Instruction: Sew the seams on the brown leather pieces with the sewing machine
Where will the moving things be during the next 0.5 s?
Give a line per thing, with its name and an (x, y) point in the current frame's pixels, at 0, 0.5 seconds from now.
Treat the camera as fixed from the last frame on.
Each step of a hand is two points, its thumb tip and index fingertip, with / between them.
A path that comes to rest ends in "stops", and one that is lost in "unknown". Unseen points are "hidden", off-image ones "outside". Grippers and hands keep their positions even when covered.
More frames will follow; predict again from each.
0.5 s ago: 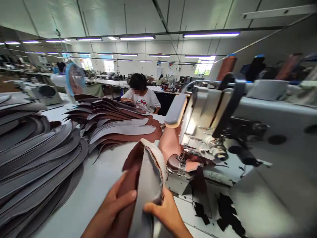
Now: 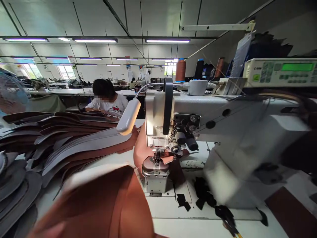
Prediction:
brown leather piece with grey backing: (124, 218) (139, 221)

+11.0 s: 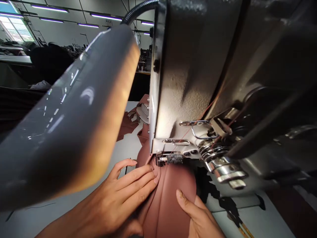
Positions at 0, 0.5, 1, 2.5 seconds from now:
brown leather piece with grey backing: (169, 197) (173, 191) (176, 188) (180, 189)
left hand: (151, 224)/(160, 183) (153, 196)/(161, 181) (156, 188)/(162, 178) (164, 190)/(165, 180)
right hand: (178, 187)/(174, 179) (186, 174)/(179, 175) (184, 166)/(183, 161) unknown

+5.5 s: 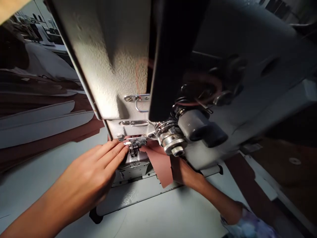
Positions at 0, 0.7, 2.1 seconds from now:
brown leather piece with grey backing: (154, 157) (143, 150) (109, 137)
left hand: (114, 167)/(125, 155) (105, 172)/(125, 155) (97, 172)/(121, 160)

